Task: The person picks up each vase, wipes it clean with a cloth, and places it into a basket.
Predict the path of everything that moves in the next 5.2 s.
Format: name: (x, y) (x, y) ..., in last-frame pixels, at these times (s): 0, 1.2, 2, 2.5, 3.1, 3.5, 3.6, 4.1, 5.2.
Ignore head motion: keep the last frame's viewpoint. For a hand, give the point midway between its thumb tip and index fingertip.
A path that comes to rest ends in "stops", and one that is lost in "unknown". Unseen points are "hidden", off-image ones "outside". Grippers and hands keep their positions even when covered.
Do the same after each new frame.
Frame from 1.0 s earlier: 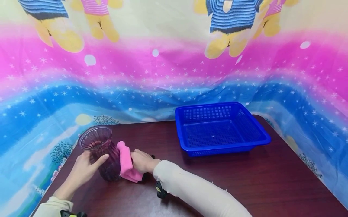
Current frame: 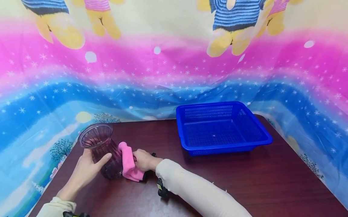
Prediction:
pink cleaning cloth: (129, 163) (129, 163) (130, 163) (130, 163) (129, 162) (129, 162) (129, 162) (127, 160) (118, 153)
right hand: (135, 163) (138, 162) (137, 161) (136, 161) (137, 161) (137, 161) (137, 161) (136, 158) (125, 154)

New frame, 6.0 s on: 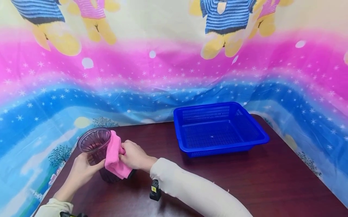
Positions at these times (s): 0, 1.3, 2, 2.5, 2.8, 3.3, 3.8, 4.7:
pink cleaning cloth: (115, 157) (117, 158) (118, 160) (120, 162) (122, 163) (123, 165) (126, 168) (127, 168)
right hand: (122, 156) (123, 158) (124, 161) (126, 163) (127, 164) (130, 166) (134, 169) (135, 169)

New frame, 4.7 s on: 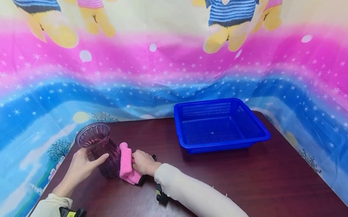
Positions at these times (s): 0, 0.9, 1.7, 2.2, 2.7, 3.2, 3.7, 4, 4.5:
pink cleaning cloth: (127, 165) (128, 164) (123, 160) (118, 156) (114, 153) stops
right hand: (135, 165) (135, 163) (132, 160) (126, 157) (123, 153) stops

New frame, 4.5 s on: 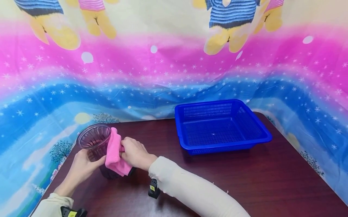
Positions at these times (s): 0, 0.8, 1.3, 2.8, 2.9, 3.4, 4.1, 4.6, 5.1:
pink cleaning cloth: (116, 154) (117, 155) (118, 156) (125, 164) (126, 164) (127, 166) stops
right hand: (122, 154) (123, 155) (124, 156) (133, 164) (134, 165) stops

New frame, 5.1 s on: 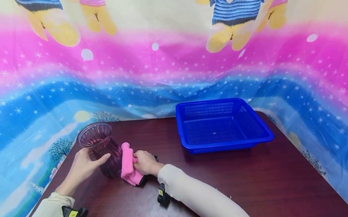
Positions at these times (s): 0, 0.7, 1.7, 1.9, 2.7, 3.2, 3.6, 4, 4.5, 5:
pink cleaning cloth: (129, 165) (127, 163) (117, 154) (116, 153) (114, 151) (115, 152) (115, 152) (116, 152) (117, 153) (119, 155)
right hand: (137, 164) (136, 160) (125, 154) (124, 153) (123, 149) (123, 150) (123, 150) (124, 150) (126, 151) (127, 153)

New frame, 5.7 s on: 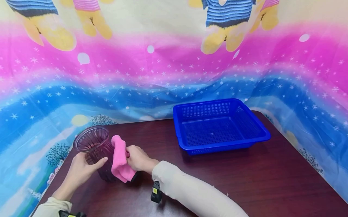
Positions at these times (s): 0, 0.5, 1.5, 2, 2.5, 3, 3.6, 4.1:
pink cleaning cloth: (121, 160) (123, 162) (126, 166) (127, 167) (127, 167) (127, 167) (125, 166) (122, 163)
right hand: (129, 158) (130, 161) (133, 165) (133, 166) (134, 166) (134, 166) (133, 166) (130, 162)

